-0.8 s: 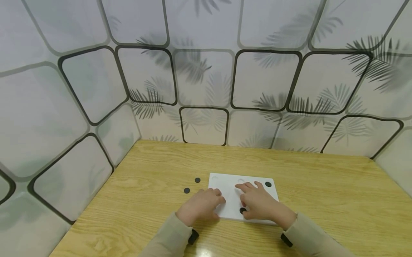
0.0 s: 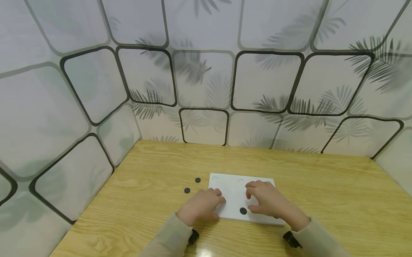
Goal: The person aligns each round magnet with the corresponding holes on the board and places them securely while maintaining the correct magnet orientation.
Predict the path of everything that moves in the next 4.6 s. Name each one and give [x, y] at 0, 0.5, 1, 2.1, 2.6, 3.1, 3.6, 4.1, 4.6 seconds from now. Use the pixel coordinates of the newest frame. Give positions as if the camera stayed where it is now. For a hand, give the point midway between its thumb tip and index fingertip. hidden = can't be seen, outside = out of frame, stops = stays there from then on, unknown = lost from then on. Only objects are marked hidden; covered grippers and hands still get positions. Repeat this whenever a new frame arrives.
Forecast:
left hand: [222, 212] [221, 212] [222, 212] [222, 213] [221, 212] [222, 212] [222, 212] [222, 209] [217, 201]
right hand: [248, 203] [252, 202] [254, 201] [266, 209] [268, 215] stops

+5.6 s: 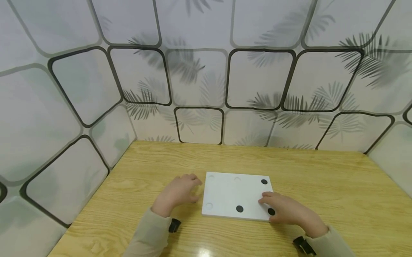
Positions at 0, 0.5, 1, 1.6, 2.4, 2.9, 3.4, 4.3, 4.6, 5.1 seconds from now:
left hand: [200, 191] [198, 194] [197, 196] [196, 200] [193, 203] [191, 204] [192, 205] [189, 205] [187, 206] [191, 204]

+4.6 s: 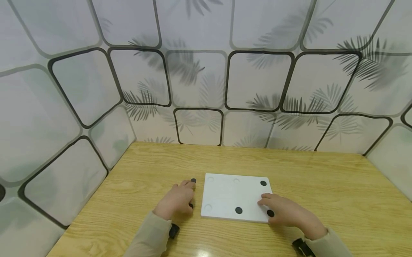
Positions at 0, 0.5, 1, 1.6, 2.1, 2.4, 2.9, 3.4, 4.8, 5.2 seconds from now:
round black magnet: [191, 206] [193, 203] [203, 200] [217, 193] [225, 188] [231, 184] [236, 180] stops
left hand: [186, 207] [190, 205] [200, 202] [214, 195] [223, 191] [228, 187] [234, 182] stops

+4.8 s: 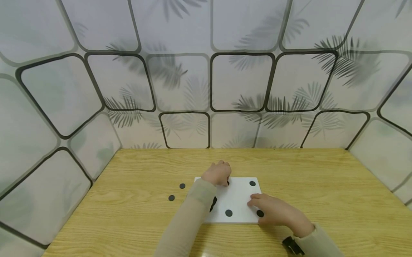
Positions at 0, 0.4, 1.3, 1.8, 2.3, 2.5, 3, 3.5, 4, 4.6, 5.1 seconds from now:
left hand: [225, 182] [226, 183] [225, 182] [226, 189] [227, 191] [225, 191] [218, 191] [207, 191] [192, 190] [184, 191] [177, 195]

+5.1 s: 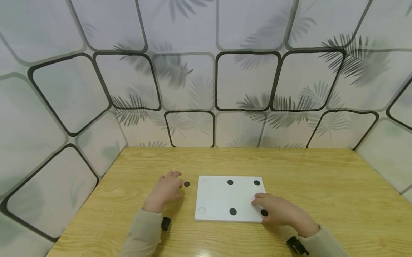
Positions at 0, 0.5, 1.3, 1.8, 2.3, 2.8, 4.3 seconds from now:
round black magnet: [176, 196] [176, 196] [177, 196] [178, 197] [180, 198] [190, 199] [202, 210]
left hand: [181, 193] [177, 196] [176, 198] [177, 198] [178, 200] [187, 201] [199, 213]

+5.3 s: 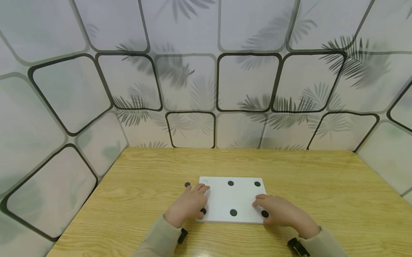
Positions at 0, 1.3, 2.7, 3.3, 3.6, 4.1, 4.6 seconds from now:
left hand: [200, 213] [203, 201] [189, 186] stops

